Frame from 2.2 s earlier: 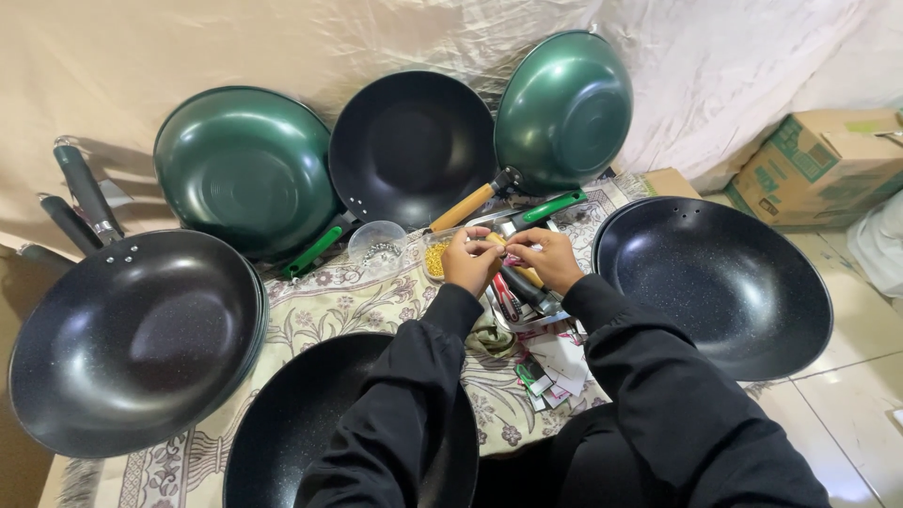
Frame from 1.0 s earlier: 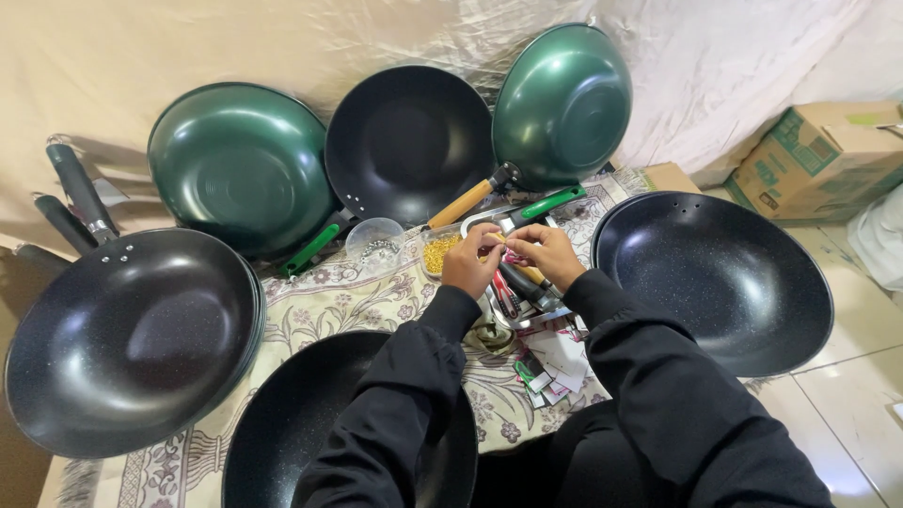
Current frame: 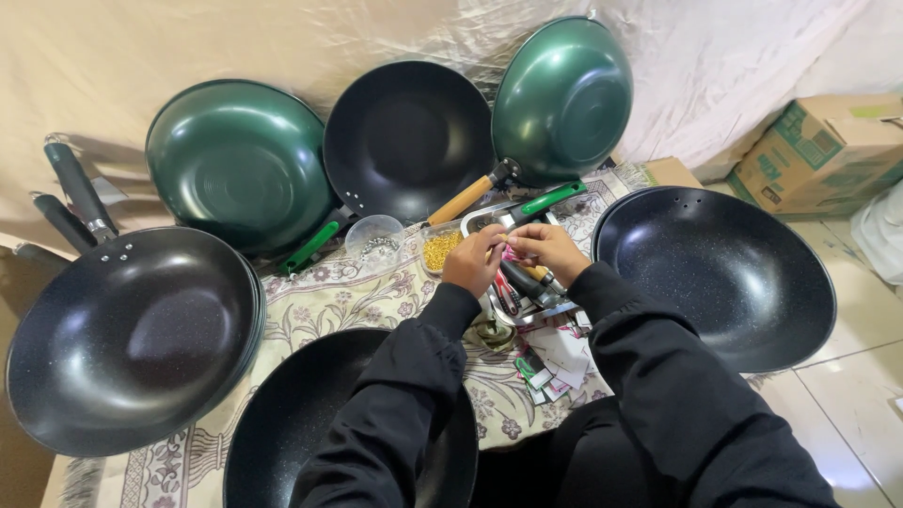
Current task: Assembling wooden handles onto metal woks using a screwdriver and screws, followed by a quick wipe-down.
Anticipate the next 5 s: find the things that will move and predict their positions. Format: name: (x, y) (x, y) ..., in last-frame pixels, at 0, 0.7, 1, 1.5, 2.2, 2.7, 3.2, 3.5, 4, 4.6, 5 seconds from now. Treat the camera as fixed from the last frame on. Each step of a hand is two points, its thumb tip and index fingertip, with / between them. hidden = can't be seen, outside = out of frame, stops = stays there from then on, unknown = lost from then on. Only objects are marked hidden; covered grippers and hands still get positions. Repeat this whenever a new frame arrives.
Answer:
crumpled grey-green cloth: (491, 333) (491, 333) (491, 333) (491, 333) (491, 333) (491, 333) (491, 333) (470, 329) (473, 320) (473, 279) (441, 300)
left hand: (501, 242)/(505, 231) (503, 247)/(508, 234) (504, 247)/(507, 236) (503, 251)/(502, 235) (503, 247)/(499, 239) (486, 269)/(477, 253) (460, 326)/(444, 310) (455, 321)/(447, 302) (457, 323)/(448, 300) (460, 327)/(452, 303) (461, 326)/(448, 322)
right hand: (507, 241)/(507, 239) (508, 243)/(508, 241) (505, 244)/(507, 241) (506, 247)/(507, 244) (511, 245)/(510, 244) (513, 245)/(508, 231) (480, 339)/(470, 308) (482, 329)/(473, 319) (477, 327)/(476, 309) (492, 274)/(484, 250) (462, 305)/(433, 301)

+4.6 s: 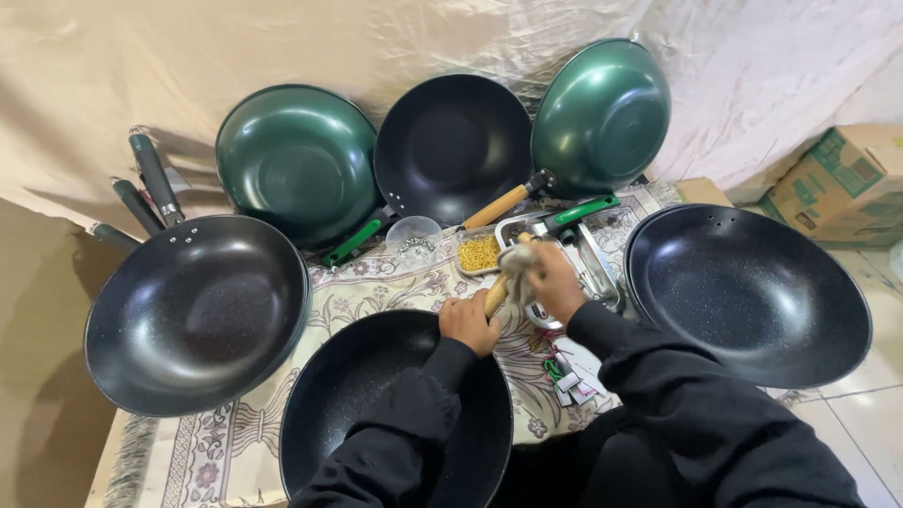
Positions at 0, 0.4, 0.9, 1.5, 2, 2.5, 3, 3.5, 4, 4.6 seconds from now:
black wok with wooden handle: (397, 418) (395, 417) (396, 417) (395, 414) (395, 415) (395, 412) (394, 414) (413, 403) (433, 393) (435, 394)
crumpled grey-green cloth: (515, 271) (486, 286) (501, 280) (532, 245) (489, 295) (534, 253) (500, 292) (570, 236) (516, 282) (542, 250)
left hand: (494, 320)/(486, 298) (494, 321)/(481, 316) (495, 321)/(486, 300) (498, 323)/(492, 300) (496, 323)/(487, 316) (503, 327)/(497, 302) (500, 327)/(491, 315) (500, 311)/(484, 292) (463, 303)/(478, 277) (459, 308)/(478, 275)
right hand: (529, 270)/(522, 247) (501, 297)/(473, 291) (515, 297)/(484, 271) (547, 250)/(526, 239) (509, 307)/(473, 295) (549, 264)/(528, 245) (506, 297)/(492, 290) (543, 258)/(538, 249) (531, 300)/(507, 276) (549, 267)/(539, 259)

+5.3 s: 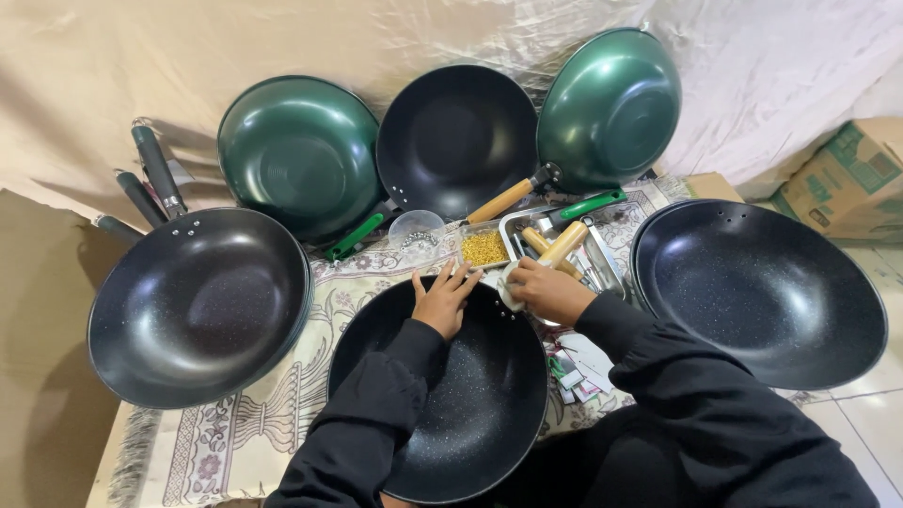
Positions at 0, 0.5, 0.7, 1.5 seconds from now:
crumpled grey-green cloth: (511, 286) (487, 302) (485, 343) (497, 410)
left hand: (462, 303)/(483, 272) (455, 302)/(481, 273) (454, 300)/(481, 271) (506, 422)/(509, 372)
right hand: (523, 302)/(519, 302) (495, 324)/(490, 328) (498, 365)/(483, 358) (548, 282)/(527, 272)

